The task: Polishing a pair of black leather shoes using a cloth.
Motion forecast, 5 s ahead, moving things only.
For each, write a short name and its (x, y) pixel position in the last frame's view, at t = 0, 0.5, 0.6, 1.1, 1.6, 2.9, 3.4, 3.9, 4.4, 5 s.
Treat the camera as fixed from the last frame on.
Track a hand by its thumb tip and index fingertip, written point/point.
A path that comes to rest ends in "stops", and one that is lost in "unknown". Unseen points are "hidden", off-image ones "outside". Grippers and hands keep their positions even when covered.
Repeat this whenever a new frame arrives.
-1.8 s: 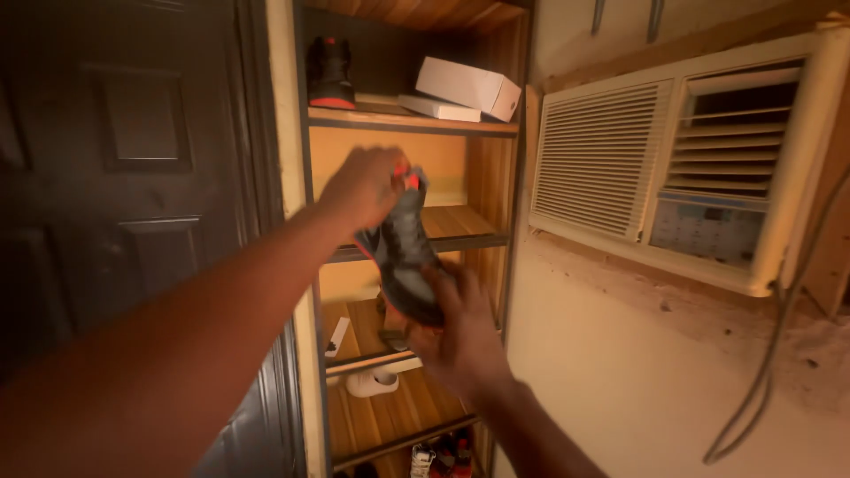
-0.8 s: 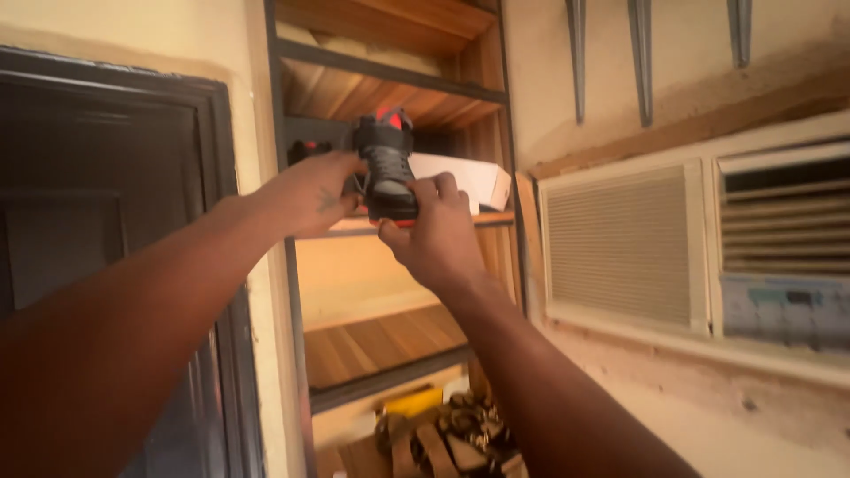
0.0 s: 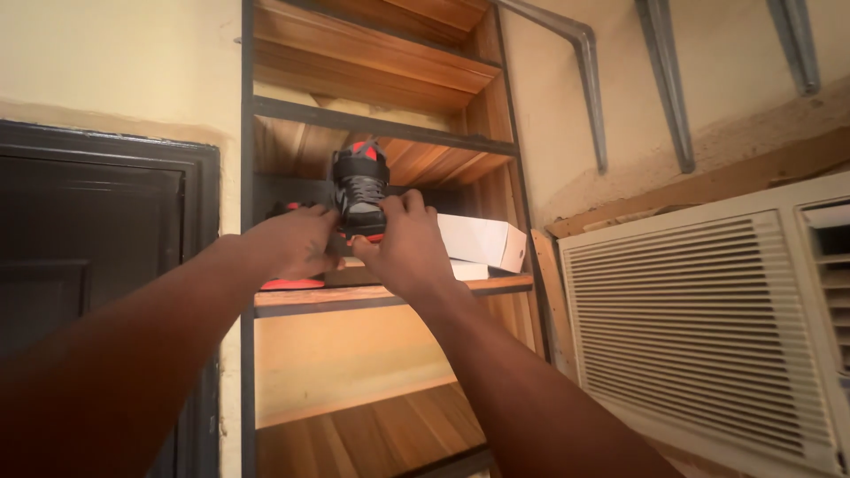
black and red high-top sneaker: (360, 193) (362, 229) (360, 233) (354, 241) (359, 244) (361, 250) (341, 235) stops
black and red high-top sneaker: (288, 246) (307, 224) (314, 226) (313, 230) (315, 230) (316, 235) (290, 245) stops
white shoebox: (481, 242) (481, 242) (481, 242) (481, 242) (481, 242) (481, 242) (481, 242) (459, 237) (465, 229) (469, 229)
white shoebox lid: (469, 271) (469, 271) (469, 271) (469, 271) (469, 271) (469, 271) (463, 265) (458, 260) (455, 251) (438, 201)
left hand: (339, 266)/(332, 227) (350, 283)/(342, 259) (347, 275)/(343, 264) (347, 263)/(342, 264) (353, 264)/(347, 265) (364, 275)/(349, 260) (422, 259)/(420, 235) (447, 283)/(431, 260) (433, 265)/(428, 256) (417, 217)/(408, 193)
right hand: (360, 244)/(383, 205) (376, 263)/(393, 236) (376, 269)/(391, 242) (358, 281)/(374, 259) (373, 280)/(374, 251) (366, 291)/(378, 260) (422, 270)/(425, 246) (485, 245)/(491, 213) (495, 252)/(499, 227) (484, 236)/(484, 208)

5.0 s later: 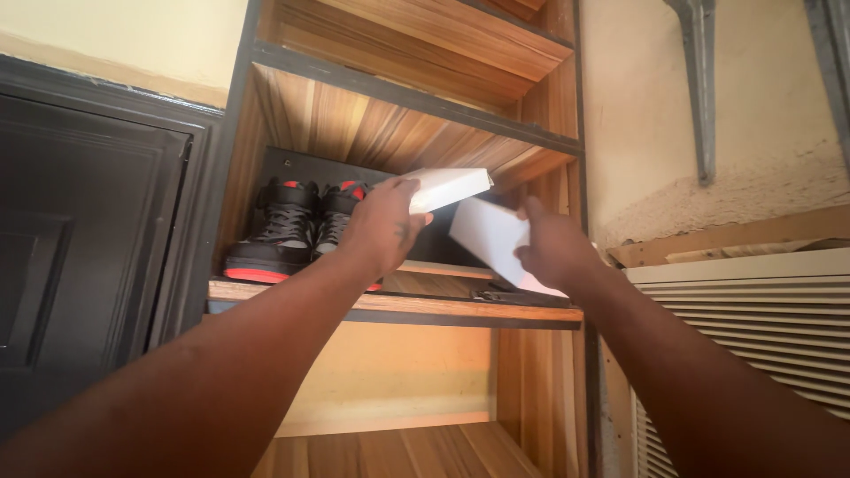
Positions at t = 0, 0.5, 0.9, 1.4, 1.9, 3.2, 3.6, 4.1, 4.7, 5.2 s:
white shoebox: (497, 242) (499, 273) (499, 273) (499, 273) (498, 279) (552, 374) hidden hidden hidden hidden
white shoebox lid: (445, 187) (467, 202) (501, 215) (501, 232) (499, 247) (522, 243) hidden hidden hidden hidden
left hand: (425, 214)/(418, 180) (447, 225)/(438, 197) (480, 236)/(477, 203) (484, 252)/(484, 221) (484, 263)/(483, 234) (520, 253)/(508, 256) unknown
right hand: (518, 254)/(523, 216) (483, 232)/(483, 230) (520, 205)/(534, 190) (517, 231)/(519, 222) (515, 246)/(519, 248) (640, 277)/(609, 287) unknown

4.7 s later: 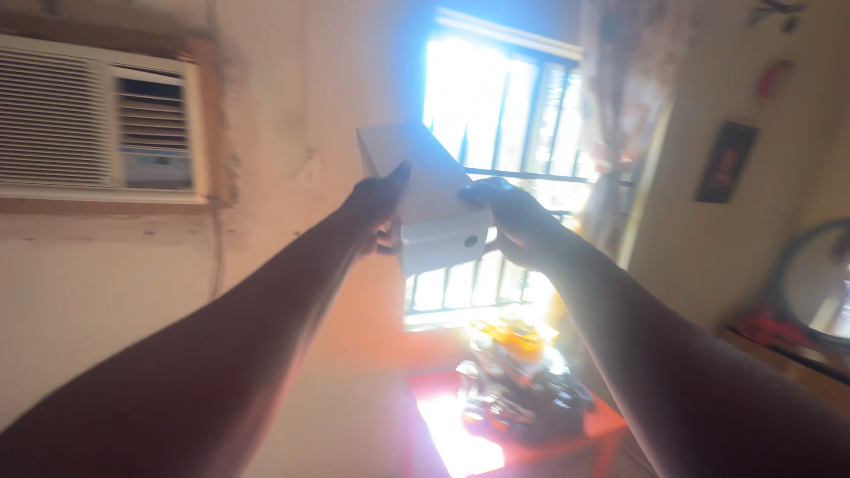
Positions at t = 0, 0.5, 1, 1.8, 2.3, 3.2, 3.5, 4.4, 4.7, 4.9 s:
white shoebox: (436, 239) (532, 302) (487, 335) (458, 367) (452, 388) (448, 391) (438, 384) stops
white shoebox lid: (420, 178) (515, 242) (477, 292) (452, 341) (447, 355) (448, 362) (441, 363) stops
beige patterned cloth: hidden hidden hidden (495, 343) (495, 343) (495, 343) (501, 354) (491, 368) (495, 364) (501, 351)
left hand: (407, 163)/(405, 187) (513, 238)/(480, 260) (476, 292)/(467, 299) (449, 345)/(438, 351) (441, 373)/(431, 374) (460, 364)/(444, 359) (465, 357)/(452, 350) (475, 367)/(464, 362) (479, 361)/(466, 356) (486, 352)/(473, 350)
right hand: (470, 189)/(460, 188) (563, 263)/(558, 262) (505, 307)/(505, 299) (482, 346)/(480, 343) (470, 368)/(474, 365) (483, 367)/(477, 364) (485, 361)/(483, 360) (495, 397)/(497, 399) (496, 379)/(503, 381) (499, 361)/(501, 360)

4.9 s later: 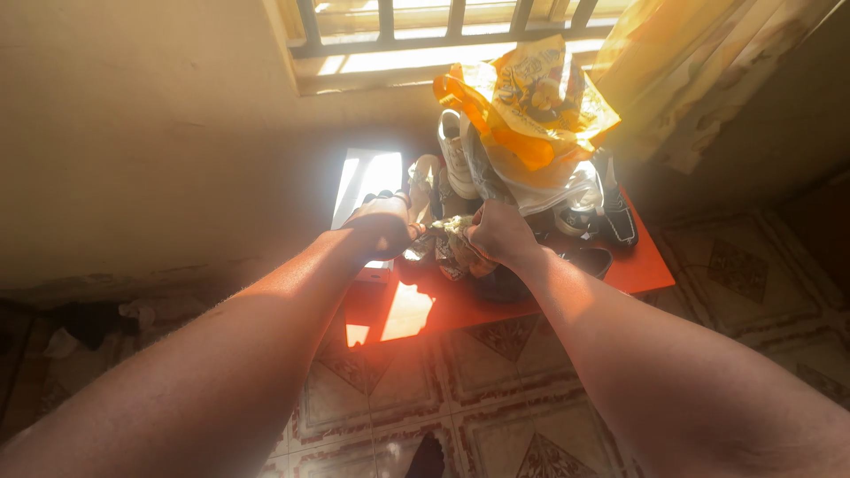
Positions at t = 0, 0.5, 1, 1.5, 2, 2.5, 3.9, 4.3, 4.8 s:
beige patterned cloth: (454, 239) (440, 283) (362, 372) (609, 370) outside (729, 161) (726, 191) (765, 249) (734, 271)
left hand: (422, 230)/(402, 214) (409, 240)/(432, 197) (359, 269)/(361, 245) (533, 231)/(534, 216) outside/(840, 226) (577, 160)/(575, 147) (631, 176)/(618, 187) (676, 247)/(646, 253) (701, 285)/(662, 283)
right hand: (470, 230)/(478, 223) (432, 223)/(424, 221) (422, 292)/(411, 273) (617, 255)/(591, 255) outside/(806, 220) (771, 105)/(738, 111) (668, 170)/(650, 170) (702, 240)/(659, 233) (693, 263)/(665, 248)

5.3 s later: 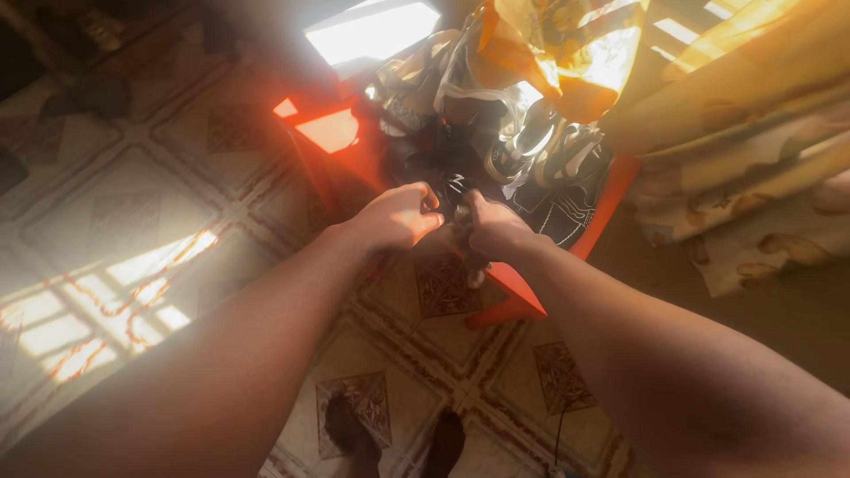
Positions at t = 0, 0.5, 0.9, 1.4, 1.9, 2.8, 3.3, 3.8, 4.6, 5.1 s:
beige patterned cloth: (466, 242) (454, 251) (478, 300) (501, 409) (501, 326) (399, 266) (398, 257) (444, 338) (703, 230) (232, 290)
black leather lace-up shoe: (441, 186) (417, 215) (367, 247) (320, 281) (308, 233) (243, 168) (271, 174) (273, 214) (211, 188) (225, 255)
left hand: (440, 221)/(431, 207) (440, 236)/(426, 219) (440, 238)/(452, 218) (384, 343)/(376, 306) (315, 264)/(316, 252) outside (13, 336)/(67, 270) (139, 319)/(215, 261) (172, 237)/(249, 162) (270, 282)/(292, 271)
right hand: (480, 240)/(470, 210) (469, 241)/(466, 238) (503, 270)/(444, 264) (490, 348)/(412, 357) (442, 324)/(431, 323) (275, 40)/(259, 13) (273, 43)/(249, 46) (382, 138)/(322, 91) unknown

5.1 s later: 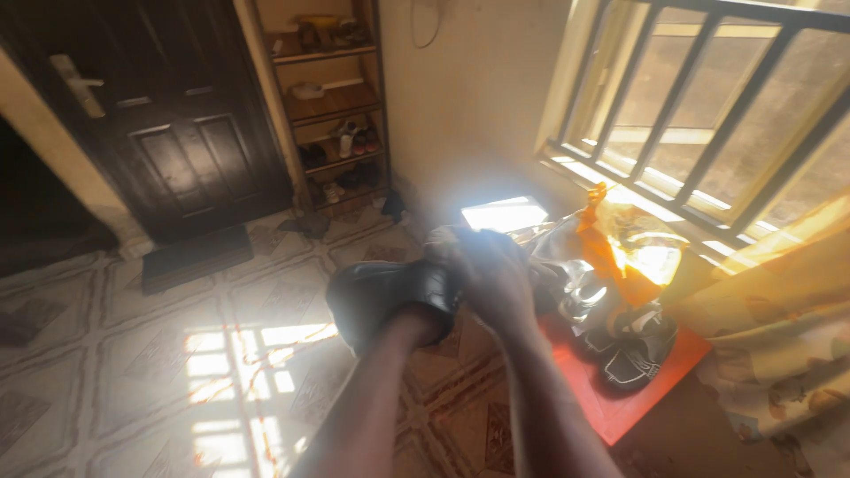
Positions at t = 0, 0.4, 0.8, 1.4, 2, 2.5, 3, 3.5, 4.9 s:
beige patterned cloth: (458, 248) (381, 280) (415, 277) (407, 288) (397, 318) (425, 318) (526, 327) (383, 271) (512, 186)
black leather lace-up shoe: (392, 292) (358, 314) (367, 323) (362, 346) (336, 378) (351, 376) (401, 355) (399, 302) (442, 229)
left hand: (452, 266)/(452, 275) (430, 299)/(421, 304) (421, 335)/(414, 339) (400, 360)/(391, 352) (401, 377)/(392, 355) (497, 356)/(479, 332) (474, 337)/(464, 331) (466, 280)/(461, 291) (451, 228)/(456, 243)
right hand: (453, 252)/(450, 233) (360, 300)/(354, 289) (399, 277)/(408, 268) (406, 296)/(397, 280) (360, 353)/(362, 336) (363, 375)/(359, 337) (454, 334)/(448, 329) (359, 307)/(362, 308) (460, 186)/(457, 197)

